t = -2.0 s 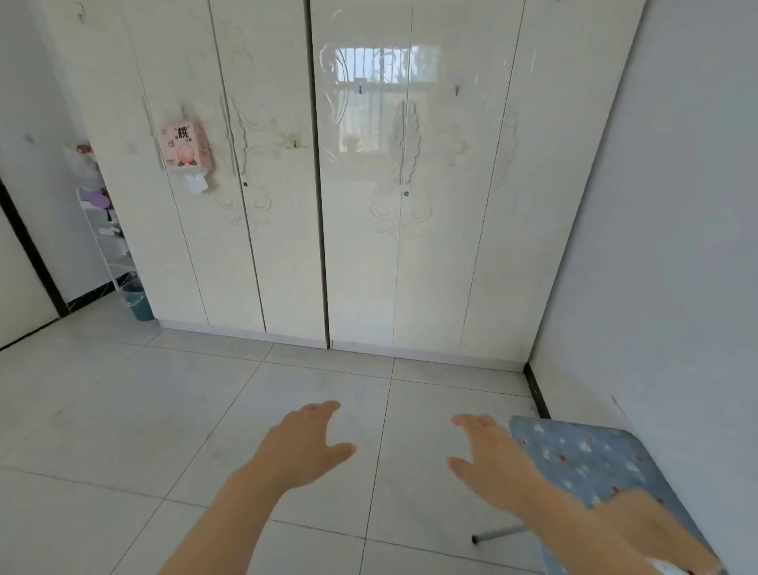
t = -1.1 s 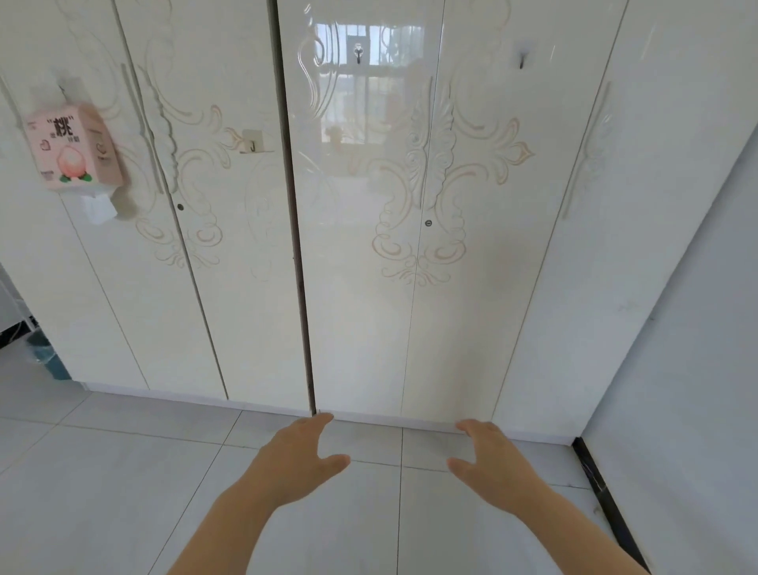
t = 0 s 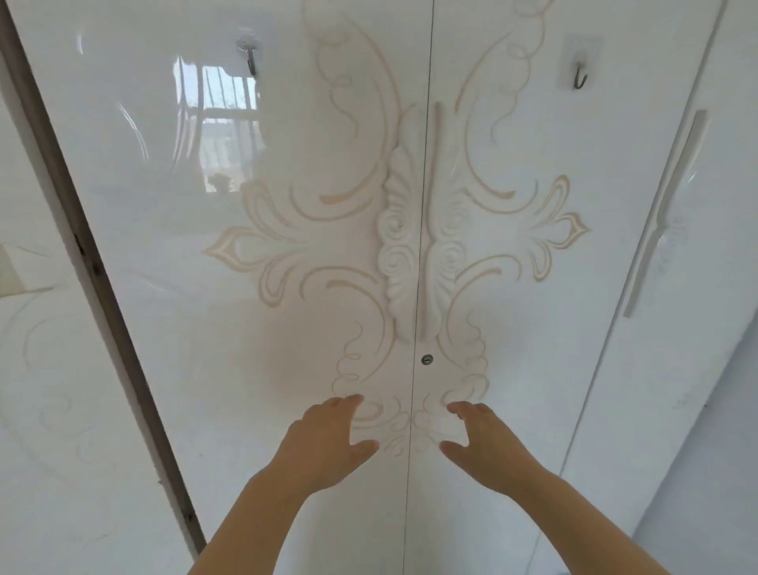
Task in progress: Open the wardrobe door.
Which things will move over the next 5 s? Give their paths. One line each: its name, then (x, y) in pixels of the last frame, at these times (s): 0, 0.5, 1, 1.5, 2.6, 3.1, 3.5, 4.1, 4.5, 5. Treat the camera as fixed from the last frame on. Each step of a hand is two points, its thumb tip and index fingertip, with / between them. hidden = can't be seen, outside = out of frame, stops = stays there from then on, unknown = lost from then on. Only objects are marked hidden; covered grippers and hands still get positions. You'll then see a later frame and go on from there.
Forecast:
white wardrobe door with keyhole: (539, 267) (539, 267) (538, 223) (538, 222) outside outside outside outside outside hidden
white wardrobe door with floral scrolls: (261, 267) (261, 267) (261, 267) (261, 267) (261, 267) (261, 267) (261, 267) (261, 267) (261, 267) (282, 204)
left hand: (379, 434)/(365, 383) (400, 271)/(401, 235) (397, 252)/(411, 206) (425, 235)/(424, 202) outside outside outside (693, 261)/(671, 211) (472, 270)/(437, 237) (436, 243)/(387, 205)
right hand: (439, 437)/(445, 396) (440, 278)/(461, 244) (431, 217)/(461, 189) (490, 193)/(474, 196) outside outside outside (752, 247)/(745, 204) (532, 279)/(518, 245) (459, 259)/(450, 227)

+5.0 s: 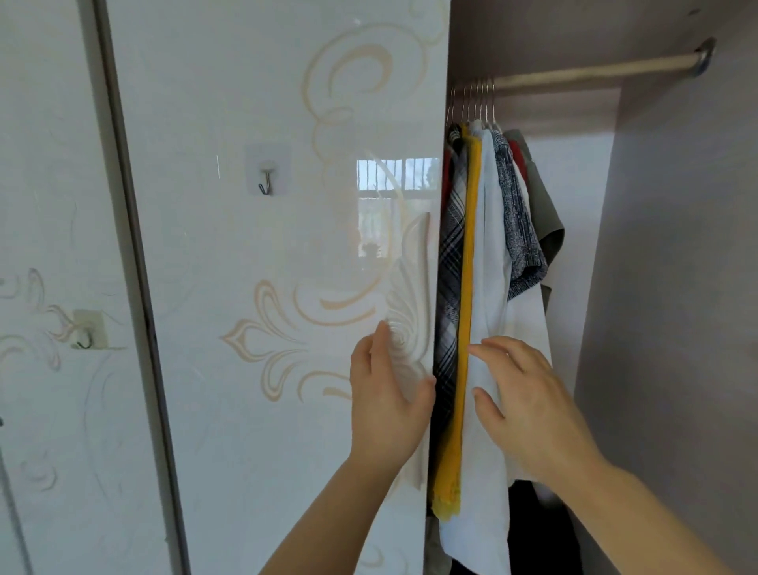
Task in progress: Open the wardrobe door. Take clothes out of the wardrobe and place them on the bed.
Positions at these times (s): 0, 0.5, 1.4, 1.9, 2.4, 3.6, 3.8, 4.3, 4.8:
white wardrobe door with floral scrolls: (290, 302) (284, 297) (35, 337) (10, 310) (16, 321) outside stops
red top on gray hanger: (448, 178) (448, 178) (448, 178) (448, 178) (448, 178) (448, 178) (448, 178) (448, 178) (398, 187)
left hand: (433, 374)/(386, 318) (399, 421)/(352, 353) unknown
right hand: (478, 398)/(468, 352) (417, 340)/(419, 282) outside outside outside (393, 230)/(377, 195) (414, 226)/(401, 190) (463, 172)/(467, 145) (459, 142)/(462, 132)

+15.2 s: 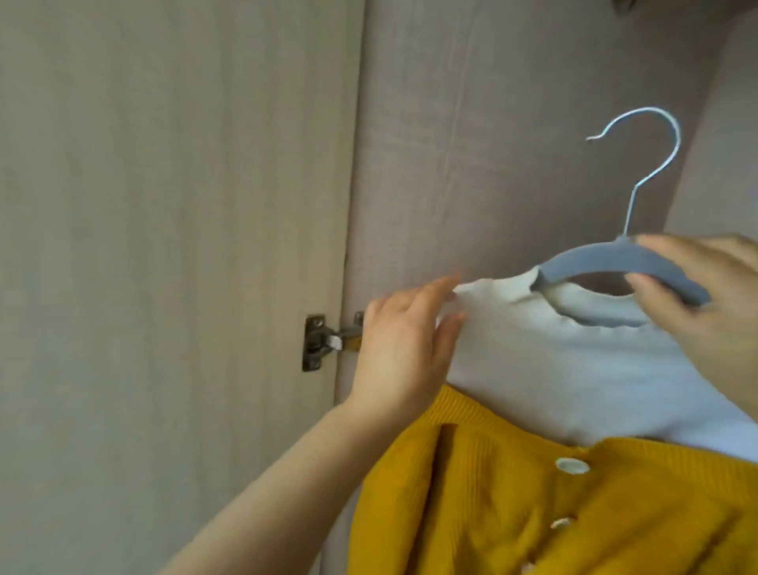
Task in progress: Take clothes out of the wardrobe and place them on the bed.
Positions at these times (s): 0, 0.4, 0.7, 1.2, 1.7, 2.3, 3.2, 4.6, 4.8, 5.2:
yellow and white buttoned top on hanger: (568, 468) (580, 498) (591, 530) outside outside hidden hidden hidden hidden hidden
left hand: (458, 311)/(457, 280) (474, 325)/(460, 278) (475, 333)/(472, 288) (174, 445)/(201, 386) unknown

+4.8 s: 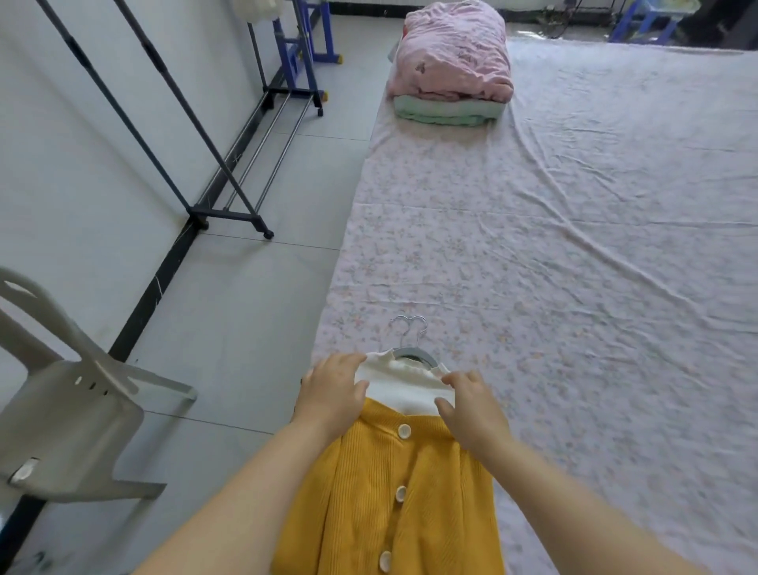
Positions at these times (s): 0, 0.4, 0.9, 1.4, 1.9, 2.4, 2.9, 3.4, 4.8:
yellow and white buttoned top on hanger: (400, 474) (410, 504) (410, 504) hidden hidden hidden hidden hidden hidden
left hand: (364, 374)/(366, 351) (445, 384)/(452, 349) outside unknown
right hand: (437, 391)/(442, 369) (519, 438)/(532, 410) unknown

